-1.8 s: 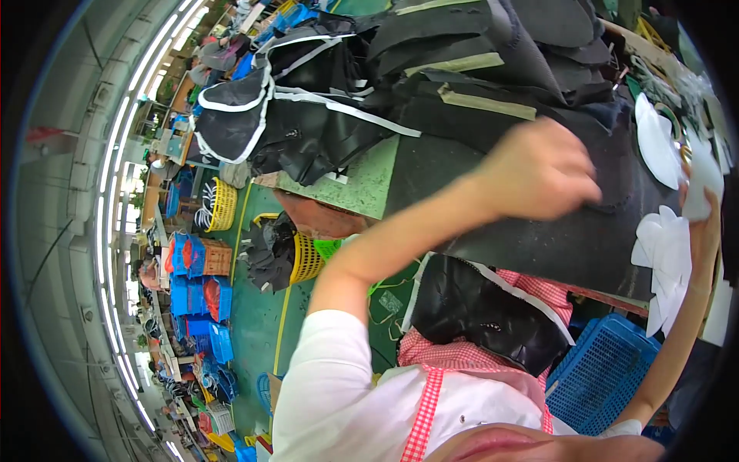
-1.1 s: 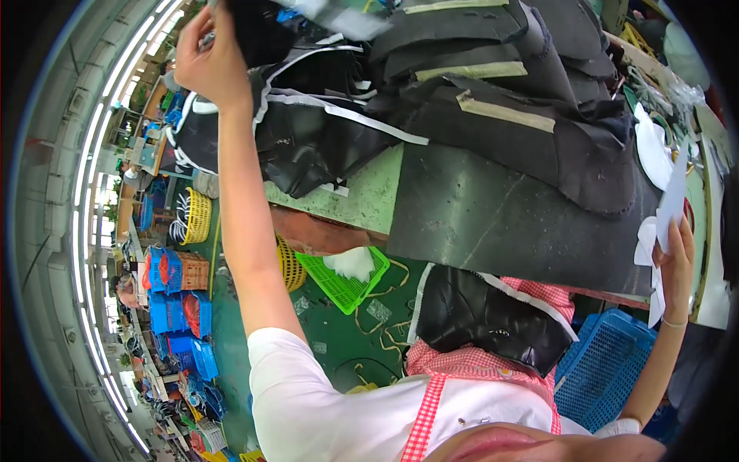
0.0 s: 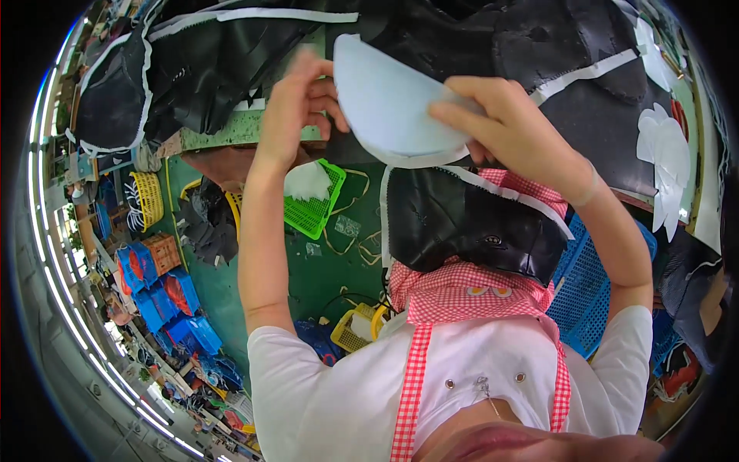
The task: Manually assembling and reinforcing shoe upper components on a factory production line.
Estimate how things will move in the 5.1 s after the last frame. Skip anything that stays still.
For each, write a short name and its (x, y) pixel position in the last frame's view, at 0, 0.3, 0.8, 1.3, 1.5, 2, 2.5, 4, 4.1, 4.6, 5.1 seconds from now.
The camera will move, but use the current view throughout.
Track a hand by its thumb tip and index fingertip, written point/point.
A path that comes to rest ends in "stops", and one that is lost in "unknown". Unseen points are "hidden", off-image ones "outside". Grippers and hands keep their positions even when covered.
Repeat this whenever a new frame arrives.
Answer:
white half-moon toe stiffener: (393, 106) (401, 109) (432, 118) (368, 89) stops
white notched heel stiffener: hidden hidden hidden (674, 160) (660, 157) (704, 159) (611, 97) (506, 82) (504, 80) (521, 152) (524, 154)
black leather shoe upper with white trim: (485, 52) (482, 49) (487, 60) (496, 63) (502, 72) (502, 72) (502, 72) (419, 71) (409, 67) (463, 93) (470, 94)
left hand: (327, 61)/(349, 81) (377, 97)/(365, 103) (417, 111)/(395, 101) (440, 140)/(471, 113) (607, 177)/(637, 158) (644, 180)/(665, 119) (488, 183)/(504, 121) (507, 104)/(523, 61) (506, 89)/(518, 60) (462, 148)/(494, 141) (459, 153)/(496, 145)
right hand: (443, 118)/(453, 126) (441, 114)/(453, 121) (452, 188)/(457, 142) (675, 178)/(676, 169) (679, 177)/(684, 179) (714, 211)/(718, 204) (663, 152)/(655, 129) (531, 115)/(539, 87) (531, 107)/(539, 83) (574, 148)/(567, 126) (574, 126)/(566, 110)

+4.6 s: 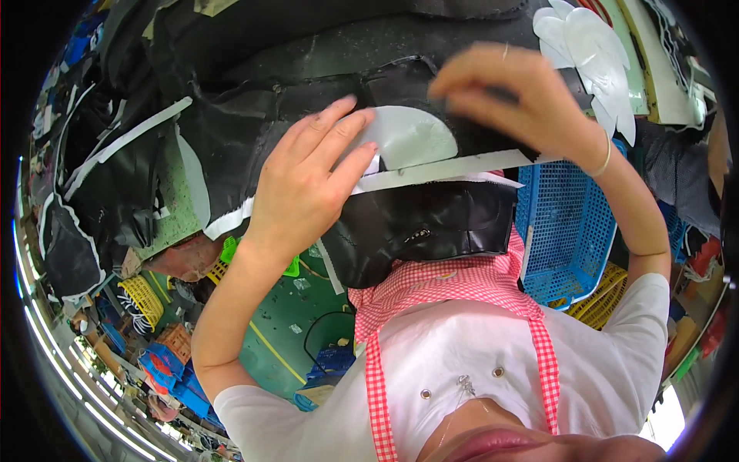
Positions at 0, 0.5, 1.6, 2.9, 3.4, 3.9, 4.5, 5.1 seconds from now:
white half-moon toe stiffener: (193, 179) (193, 179) (535, 228) hidden hidden hidden hidden hidden
black leather shoe upper with white trim: (318, 110) (324, 106) (564, 111) (454, 165) (451, 180) (381, 62) (425, 97) (452, 248)
dark fleece shoe lining with beige tape: (289, 23) (289, 23) (289, 23) outside outside outside hidden (399, 117)
left hand: (338, 166)/(366, 144) (341, 170)/(368, 147) (339, 86)/(340, 24) outside outside outside unknown
right hand: (458, 104)/(437, 85) (456, 75)/(437, 64) unknown

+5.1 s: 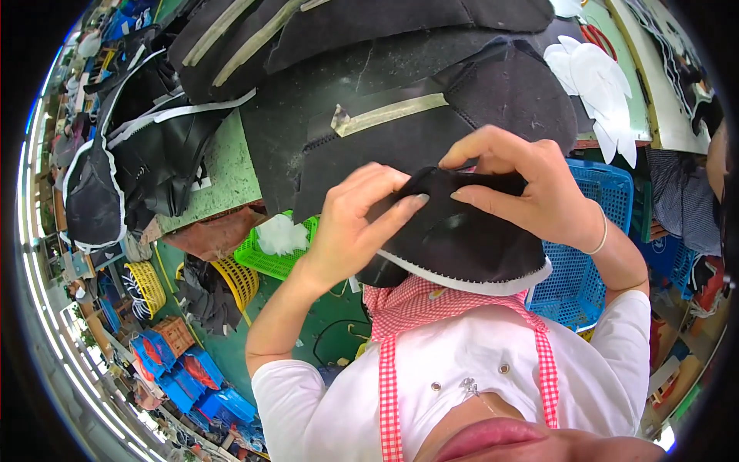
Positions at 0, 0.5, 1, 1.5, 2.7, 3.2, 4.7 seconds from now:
black leather shoe upper with white trim: (468, 237) (457, 204) (458, 210) (438, 207) (484, 326) (452, 249) (471, 259)
dark fleece shoe lining with beige tape: (433, 121) (428, 111) (418, 117) (418, 113) (437, 147) (492, 150) (545, 99)
left hand: (420, 212)/(416, 190) (361, 121)/(334, 114) (340, 126)/(327, 127) (336, 115)/(318, 120) (346, 160)/(340, 145) (385, 191)/(408, 163) (371, 203)/(367, 177)
right hand: (466, 198)/(460, 166) (417, 158)/(417, 145) (416, 153)/(417, 145) (395, 150)/(398, 140) (473, 278)/(473, 257) (448, 185)/(458, 168) (501, 193)/(532, 172)

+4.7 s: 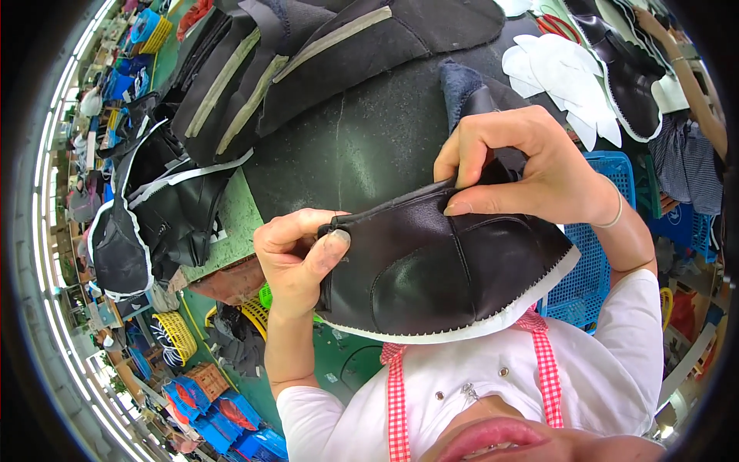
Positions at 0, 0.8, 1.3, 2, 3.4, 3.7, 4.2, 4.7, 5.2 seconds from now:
black leather shoe upper with white trim: (439, 271) (428, 296) (415, 284) (412, 278) (444, 263) (479, 251) (484, 240) (405, 117) (392, 178)
dark fleece shoe lining with beige tape: (473, 115) (448, 126) (456, 135) (466, 147) (485, 175) (492, 168) (488, 157) (451, 68) (371, 132)
left hand: (348, 236)/(344, 215) (377, 254)/(380, 232) (364, 256)/(375, 220) (385, 242)/(381, 218) (400, 249)/(401, 230) (434, 229)/(431, 208) (429, 227)/(429, 211) (275, 152)/(276, 129) (317, 176)/(288, 169)
right hand: (456, 209)/(483, 183) (487, 231)/(505, 206) (488, 221)/(503, 192) (505, 191)/(526, 164) (512, 186)/(538, 167) (517, 198)/(540, 174) (523, 194)/(541, 165) (565, 98)/(576, 73) (433, 135)/(419, 109)

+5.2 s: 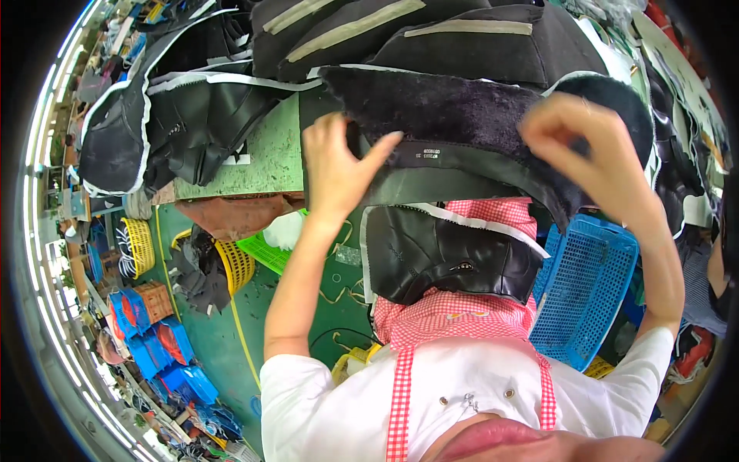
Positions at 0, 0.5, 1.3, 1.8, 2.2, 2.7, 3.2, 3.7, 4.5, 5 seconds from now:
black leather shoe upper with white trim: (462, 173) (418, 131) (440, 122) (444, 127) (435, 127) (435, 140) (436, 124) (433, 85) (446, 242) (451, 184)
dark fleece shoe lining with beige tape: (462, 121) (447, 106) (483, 115) (488, 117) (479, 108) (474, 118) (456, 129) (454, 135) hidden hidden
left hand: (387, 138)/(357, 116) (365, 98)/(317, 70) (469, 137)/(486, 142) (462, 172)/(518, 162) (462, 186)/(524, 182) (441, 116)/(459, 85) (474, 139)/(491, 112) (369, 60)/(433, 47) (461, 261)/(459, 237) (478, 141)/(471, 139)
right hand: (541, 160)/(538, 130) (488, 63)/(486, 33) (586, 120)/(586, 129) (572, 127)/(579, 135) (540, 152)/(544, 128) (522, 135)/(541, 91) (587, 200)/(581, 180) (530, 114)/(503, 91) (552, 192)/(551, 169) (520, 168)/(512, 154)

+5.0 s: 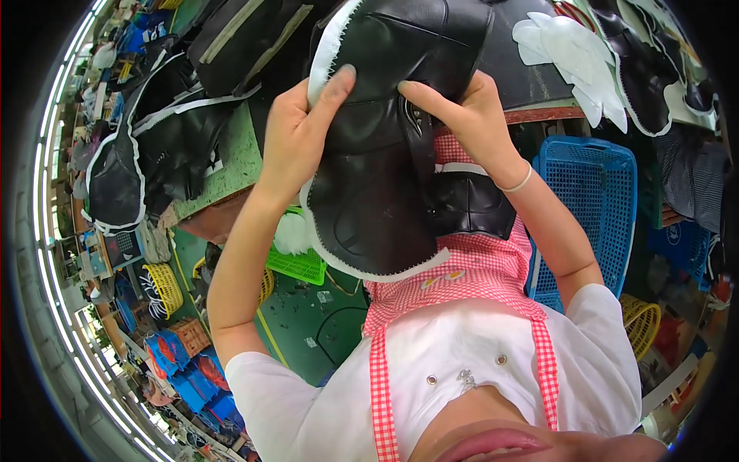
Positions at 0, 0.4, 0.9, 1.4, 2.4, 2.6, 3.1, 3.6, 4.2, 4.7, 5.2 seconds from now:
black leather shoe upper with white trim: (381, 133) (409, 132) (403, 132) (383, 161) (430, 219) (441, 214) (431, 214) stops
white notched heel stiffener: hidden hidden hidden hidden hidden (582, 58) (569, 57) outside (574, 17) (467, 9) (416, 58)
black leather shoe upper with white trim: (162, 156) (162, 156) (162, 156) (162, 156) (162, 156) (162, 156) (162, 156) (162, 156) (151, 106) (369, 83) (346, 113)
left hand: (349, 77)/(358, 82) (384, 103)/(365, 82) (358, 82)/(344, 96) (384, 102)/(375, 90) (432, 200)/(428, 171) (440, 189)/(457, 161) (546, 72)/(540, 27) (526, 57)/(536, 27) (116, 129)/(109, 113) (306, 122)/(334, 77) (319, 102)/(341, 97)
right hand: (412, 87)/(408, 80) (428, 84)/(429, 73) (414, 107)/(418, 90) (414, 153)/(413, 138) (480, 200)/(476, 193) (510, 149)/(506, 146) (582, 38)/(581, 26) (630, 50)/(625, 33) (609, 40)/(595, 27) (532, 23)/(511, 15) (479, 37)/(468, 38)

